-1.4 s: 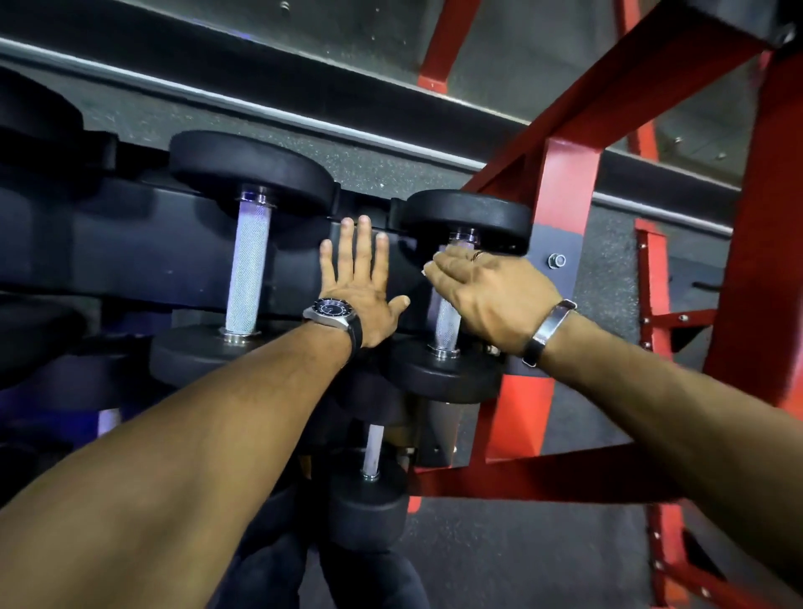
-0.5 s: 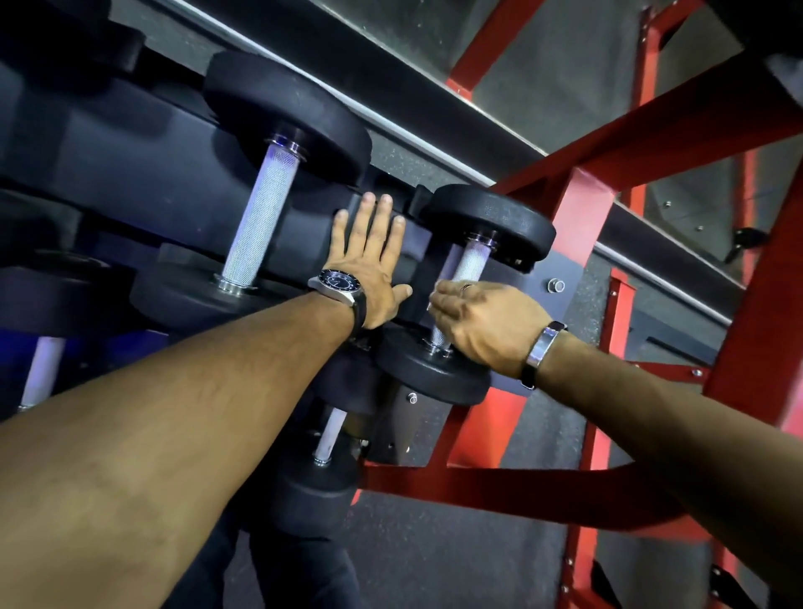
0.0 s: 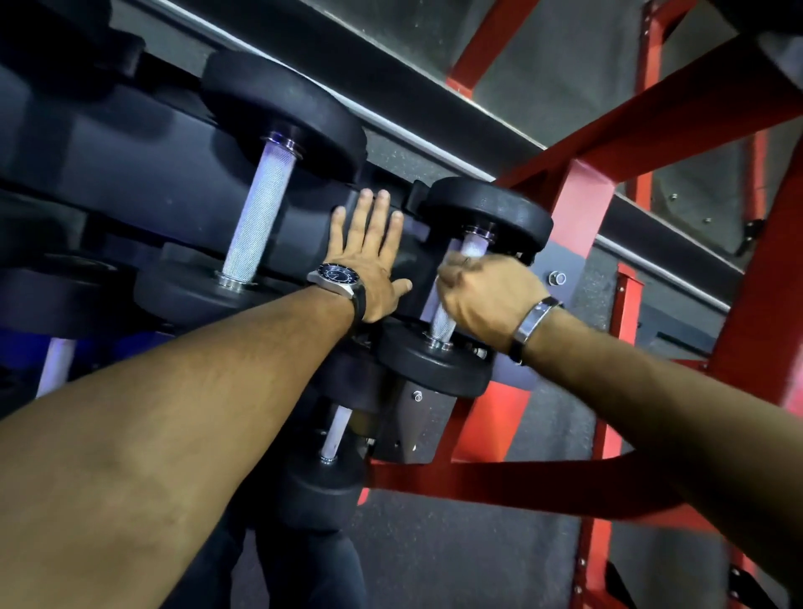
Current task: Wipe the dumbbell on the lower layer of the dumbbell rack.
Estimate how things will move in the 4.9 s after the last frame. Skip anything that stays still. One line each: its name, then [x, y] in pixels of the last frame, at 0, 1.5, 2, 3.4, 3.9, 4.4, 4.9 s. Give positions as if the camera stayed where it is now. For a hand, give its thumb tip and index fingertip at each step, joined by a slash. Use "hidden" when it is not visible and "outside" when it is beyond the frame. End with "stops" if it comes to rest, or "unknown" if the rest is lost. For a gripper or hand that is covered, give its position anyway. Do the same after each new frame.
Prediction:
small white wipe: hidden [252, 166] [258, 163] [252, 172] [238, 194] [216, 232] [226, 221]
left hand: [409, 274]/[391, 202] [224, 195]/[242, 166] [231, 197]/[243, 158] [231, 195]/[241, 154] stops
right hand: [450, 292]/[462, 304] [254, 184]/[258, 173] [275, 196]/[258, 169] [267, 182]/[256, 172] [237, 201]/[246, 209] [219, 237]/[225, 251] [241, 231]/[238, 247]

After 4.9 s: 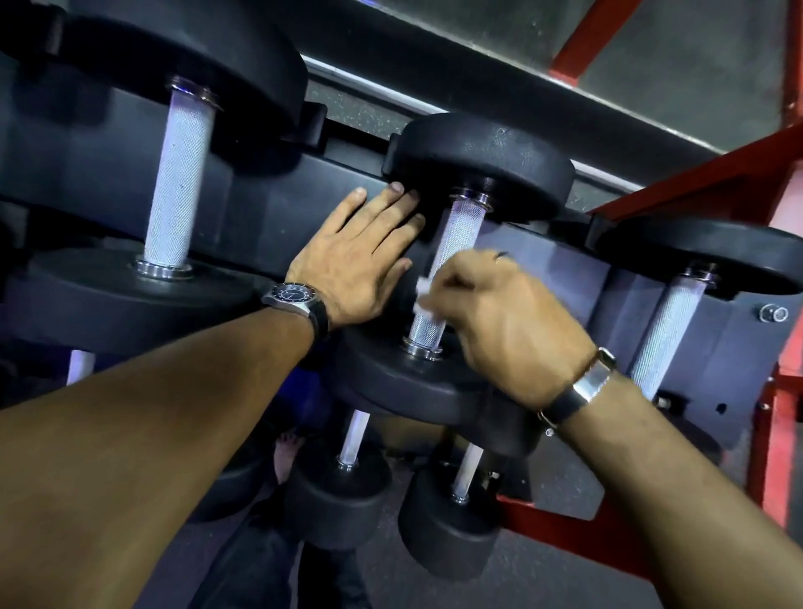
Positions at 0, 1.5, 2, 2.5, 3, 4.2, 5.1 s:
small white wipe: [423, 290] [469, 270] [452, 321] [458, 323] [482, 234] [464, 273] [456, 318]
right hand: [448, 304]/[427, 312] [482, 282]/[474, 244] [462, 320]/[439, 312] [455, 330]/[437, 311] [455, 269]/[449, 234] [452, 306]/[431, 279] [459, 341]/[430, 329]

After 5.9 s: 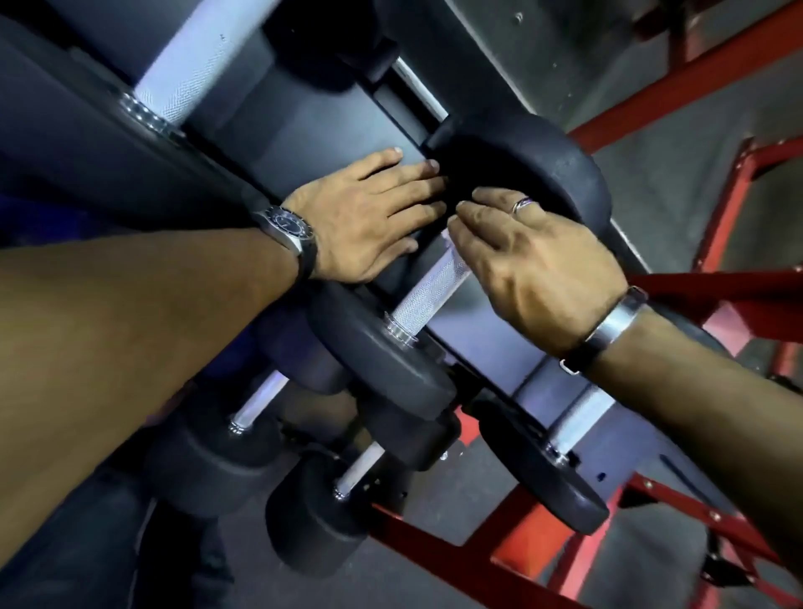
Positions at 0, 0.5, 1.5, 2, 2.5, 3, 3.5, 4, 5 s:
small white wipe: [447, 236] hidden hidden hidden [442, 199] outside outside outside outside
right hand: [471, 237]/[466, 225] [445, 249]/[448, 249] [418, 289]/[418, 290] unknown

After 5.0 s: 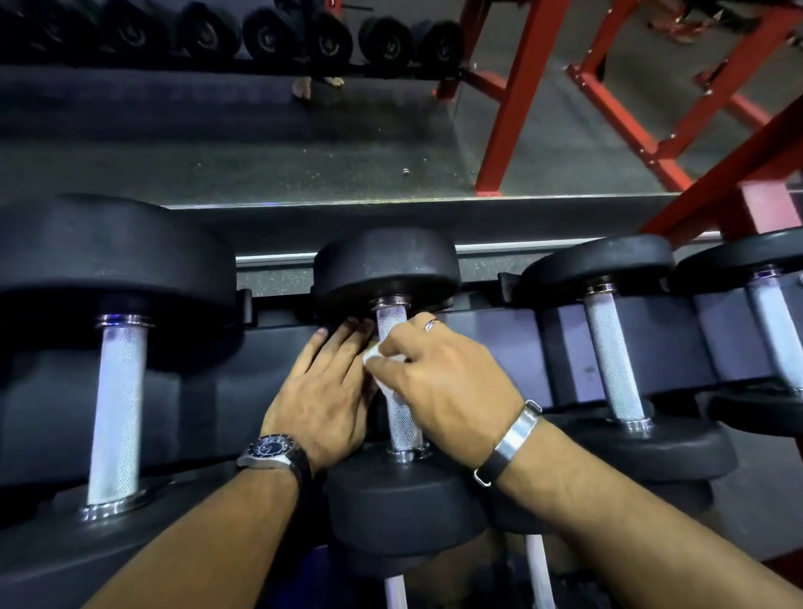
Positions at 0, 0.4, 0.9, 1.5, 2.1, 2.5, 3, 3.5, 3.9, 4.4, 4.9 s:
small white wipe: [373, 357] [379, 361] [401, 380] [389, 428] [376, 320] [409, 446] [433, 322] [414, 337] [411, 333] [414, 358] [417, 388]
right hand: [399, 367]/[390, 370] [409, 377]/[391, 374] [416, 390]/[390, 384] [422, 441]/[420, 441] [405, 342]/[394, 339] [421, 438]/[394, 449] [432, 322]/[421, 304] [428, 349]/[390, 325] [426, 352]/[395, 337] [427, 368]/[401, 362] [422, 390]/[404, 394]

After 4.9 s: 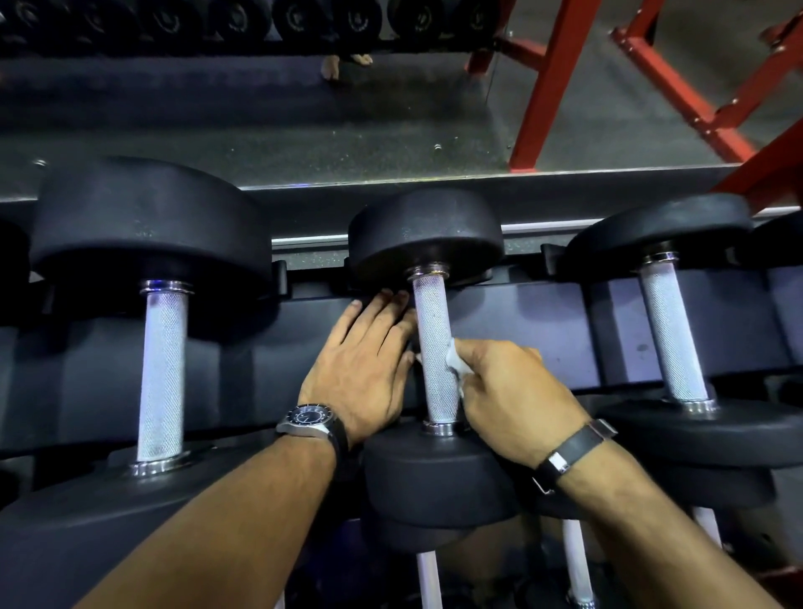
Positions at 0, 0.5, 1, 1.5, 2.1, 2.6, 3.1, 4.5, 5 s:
small white wipe: [457, 360] [446, 309] [454, 305] [448, 298] [449, 352] [461, 381] [435, 370] [404, 291] [403, 309]
right hand: [462, 362]/[442, 366] [458, 324]/[444, 327] [451, 341]/[423, 316] [444, 336]/[415, 305] [459, 371]/[421, 354] [472, 403]/[437, 390] [459, 396]/[426, 382] [418, 317]/[414, 308] [408, 337]/[421, 333]

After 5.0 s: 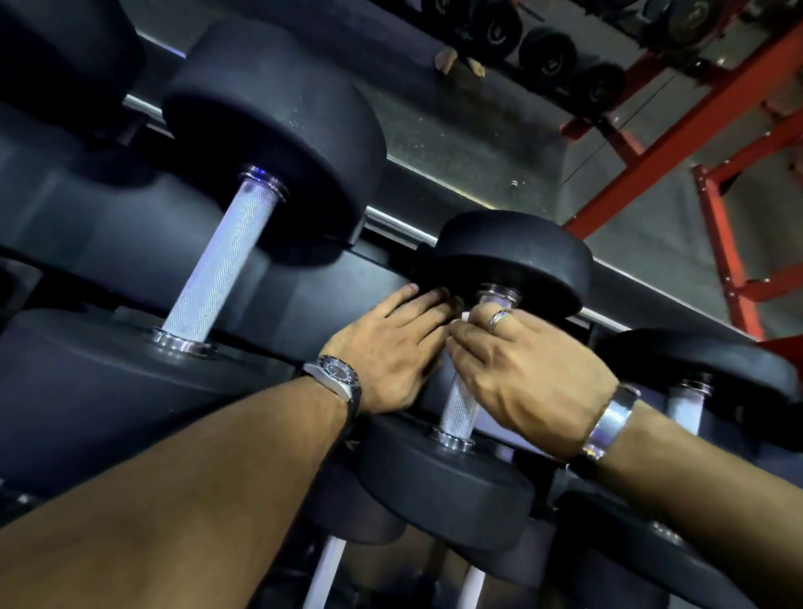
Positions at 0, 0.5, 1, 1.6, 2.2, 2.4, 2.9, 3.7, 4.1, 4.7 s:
small white wipe: [465, 316] [459, 338] [452, 375] [443, 424] [467, 380] [496, 373] [364, 272] [208, 210] [222, 196] [224, 185]
left hand: [432, 351]/[444, 311] [427, 359]/[443, 315] [427, 360]/[440, 318] [433, 357]/[443, 319] [427, 370]/[437, 328] [434, 358]/[455, 319] [293, 293]/[310, 281] [212, 287]/[239, 257] [213, 290]/[248, 255] [200, 284]/[261, 245]
right hand: [463, 344]/[466, 345] [452, 361]/[462, 374] [458, 375]/[469, 384] [454, 414]/[423, 428] [478, 379]/[472, 362] [491, 372]/[490, 349] [351, 264]/[370, 266] [211, 214]/[212, 190] [219, 213]/[224, 194] [215, 205]/[215, 188]

